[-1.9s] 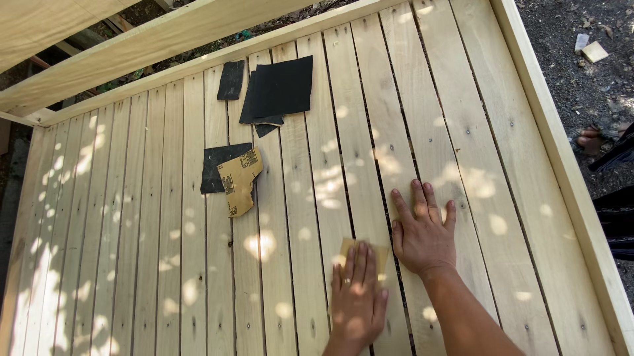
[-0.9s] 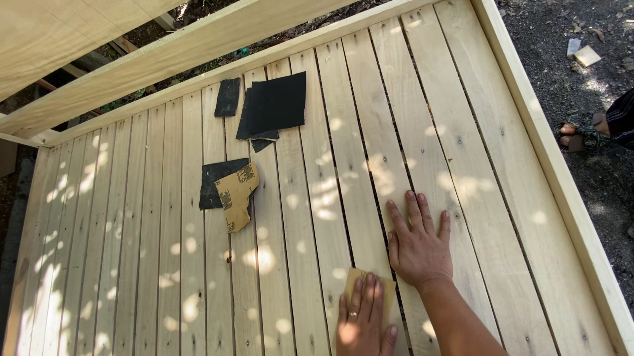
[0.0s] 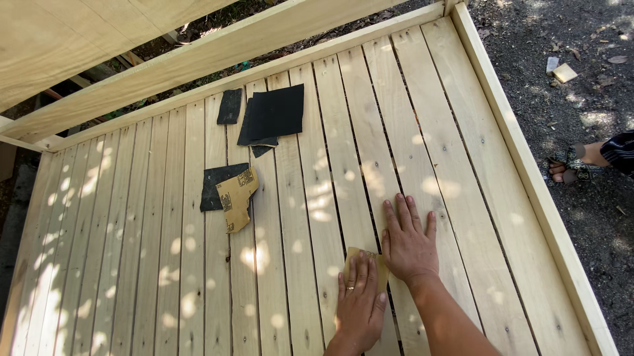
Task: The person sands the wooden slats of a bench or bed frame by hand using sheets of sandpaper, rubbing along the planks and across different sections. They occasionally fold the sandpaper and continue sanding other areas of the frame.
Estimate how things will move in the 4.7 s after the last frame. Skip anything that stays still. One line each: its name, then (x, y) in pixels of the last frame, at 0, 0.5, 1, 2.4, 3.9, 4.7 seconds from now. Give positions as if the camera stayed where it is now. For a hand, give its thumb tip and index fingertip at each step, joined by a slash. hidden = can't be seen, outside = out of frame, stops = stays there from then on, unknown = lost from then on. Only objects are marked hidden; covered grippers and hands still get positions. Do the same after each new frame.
folded tan rectangular sandpaper: (365, 279) (366, 294) (388, 305) (401, 283) (379, 168) (365, 141)
left hand: (379, 290)/(365, 255) (311, 250)/(295, 227) (312, 248)/(297, 225) (311, 254)/(294, 230) (309, 261)/(291, 237) (313, 258)/(294, 231)
right hand: (387, 232)/(388, 201) (389, 234)/(393, 205) (398, 277)/(390, 263) (366, 281)/(384, 243) (346, 179)/(364, 143) (343, 180)/(366, 140)

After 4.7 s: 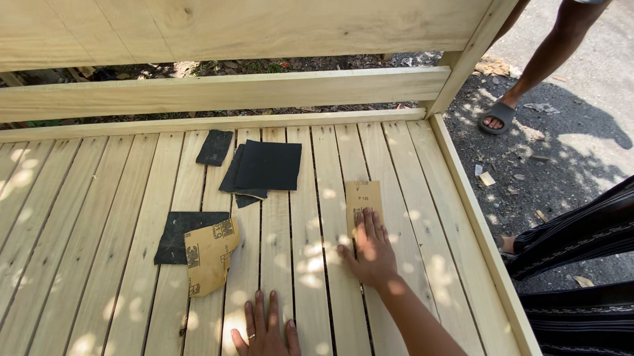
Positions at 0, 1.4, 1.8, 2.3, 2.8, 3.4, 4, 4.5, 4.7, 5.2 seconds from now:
folded tan rectangular sandpaper: (365, 210) (377, 341) (361, 221) outside (363, 216) (341, 258) (353, 335) (351, 326) (355, 306) (380, 301)
right hand: (338, 243)/(362, 208) (343, 333)/(367, 295) (329, 216)/(352, 189) (355, 353)/(388, 317) (329, 214)/(350, 183) (309, 268)/(327, 231) (322, 304)/(336, 266) outside/(337, 310) (361, 339)/(337, 302) (362, 328)/(370, 284)

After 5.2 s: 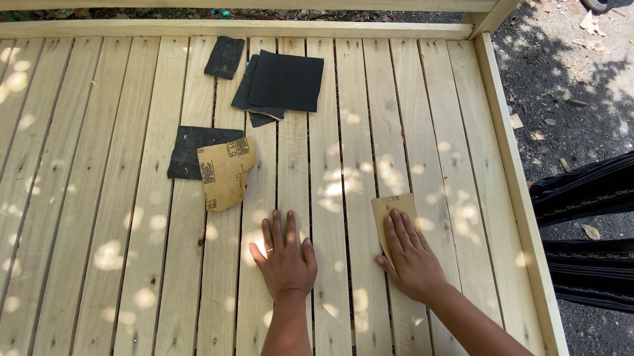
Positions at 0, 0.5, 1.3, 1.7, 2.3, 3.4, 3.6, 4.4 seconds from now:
folded tan rectangular sandpaper: (397, 229) (392, 238) (426, 162) (420, 191) (427, 129) (445, 166) (463, 286) (448, 205)
left hand: (304, 241)/(289, 213) (303, 240)/(288, 212) (344, 260)/(336, 228) (370, 261)/(364, 228) (368, 264)/(362, 229) (371, 264)/(367, 230) stops
right hand: (376, 253)/(389, 213) (382, 274)/(373, 234) (398, 173)/(410, 143) (397, 214)/(404, 178) (398, 137)/(412, 108) (420, 180)/(432, 149) (438, 309)/(445, 268) (428, 225)/(435, 189)

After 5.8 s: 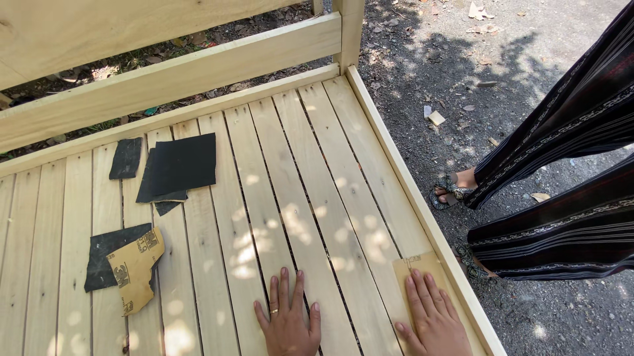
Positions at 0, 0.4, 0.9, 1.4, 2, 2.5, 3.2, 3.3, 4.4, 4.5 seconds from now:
folded tan rectangular sandpaper: (424, 291) (372, 164) (435, 297) (370, 162) (420, 275) (380, 187) (368, 157) (368, 159) (411, 256) (437, 311)
right hand: (396, 318)/(412, 275) (341, 180)/(358, 147) (415, 328)/(421, 288) (342, 174)/(355, 142) (393, 294)/(404, 252) (354, 203)/(366, 167) (338, 171)/(355, 137) (339, 171)/(354, 137) (385, 271)/(396, 230) (406, 324)/(418, 278)

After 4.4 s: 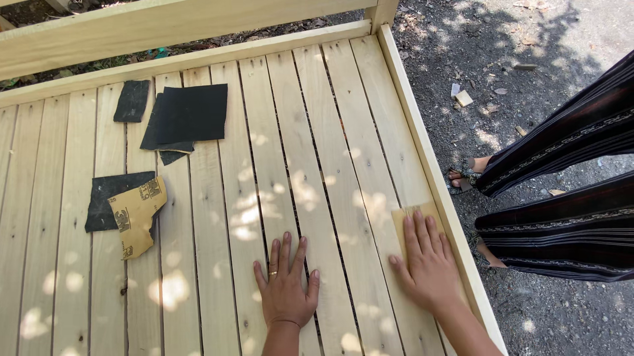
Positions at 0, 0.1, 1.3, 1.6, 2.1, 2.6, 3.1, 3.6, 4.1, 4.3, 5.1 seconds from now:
folded tan rectangular sandpaper: (421, 239) (439, 297) (393, 235) (394, 233) (396, 229) (399, 235) (406, 240) (117, 256) (37, 243) (20, 225) (38, 219)
left hand: (314, 271)/(303, 239) (313, 272)/(302, 239) (269, 245)/(250, 207) (181, 221)/(165, 185) (174, 326)/(152, 299) (190, 335)/(159, 311) (206, 327)/(193, 297) outside outside outside outside
right hand: (391, 251)/(409, 211) (405, 305)/(425, 262) (372, 246)/(397, 215) (371, 252)/(415, 221) (372, 246)/(406, 227) (368, 250)/(426, 215) (384, 244)/(419, 219) (130, 286)/(120, 228) (59, 263)/(15, 230) (43, 243)/outside (45, 237)/(29, 208)

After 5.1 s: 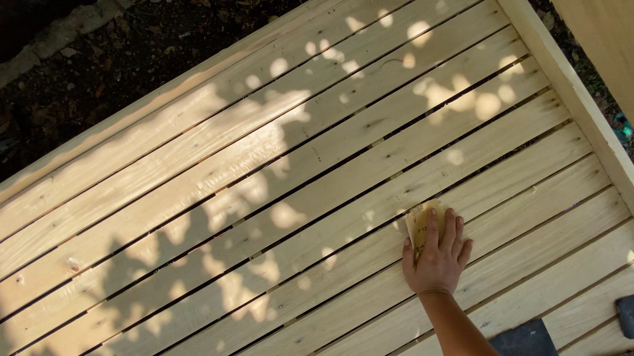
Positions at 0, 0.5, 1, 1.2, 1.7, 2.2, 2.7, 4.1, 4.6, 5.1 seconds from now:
folded tan rectangular sandpaper: (426, 227) (417, 244) (408, 264) (431, 259) (428, 246) (421, 250) (427, 244) (362, 271) (336, 280) (365, 268)
left hand: (315, 344)/(311, 318) (309, 250)/(311, 225) (306, 194)/(308, 167) (303, 199)/(303, 170) (298, 207)/(298, 181) (285, 210)/(280, 184) (295, 199)/(295, 169) (341, 261)/(356, 259) (334, 249)/(359, 234) (348, 236)/(366, 212)
right hand: (409, 242)/(434, 211) (400, 257)/(427, 226) (393, 281)/(419, 249) (405, 266)/(429, 243) (406, 247)/(432, 228) (395, 250)/(420, 231) (403, 239)/(432, 220) (358, 262)/(357, 266) (350, 264)/(344, 284) (356, 271)/(346, 293)

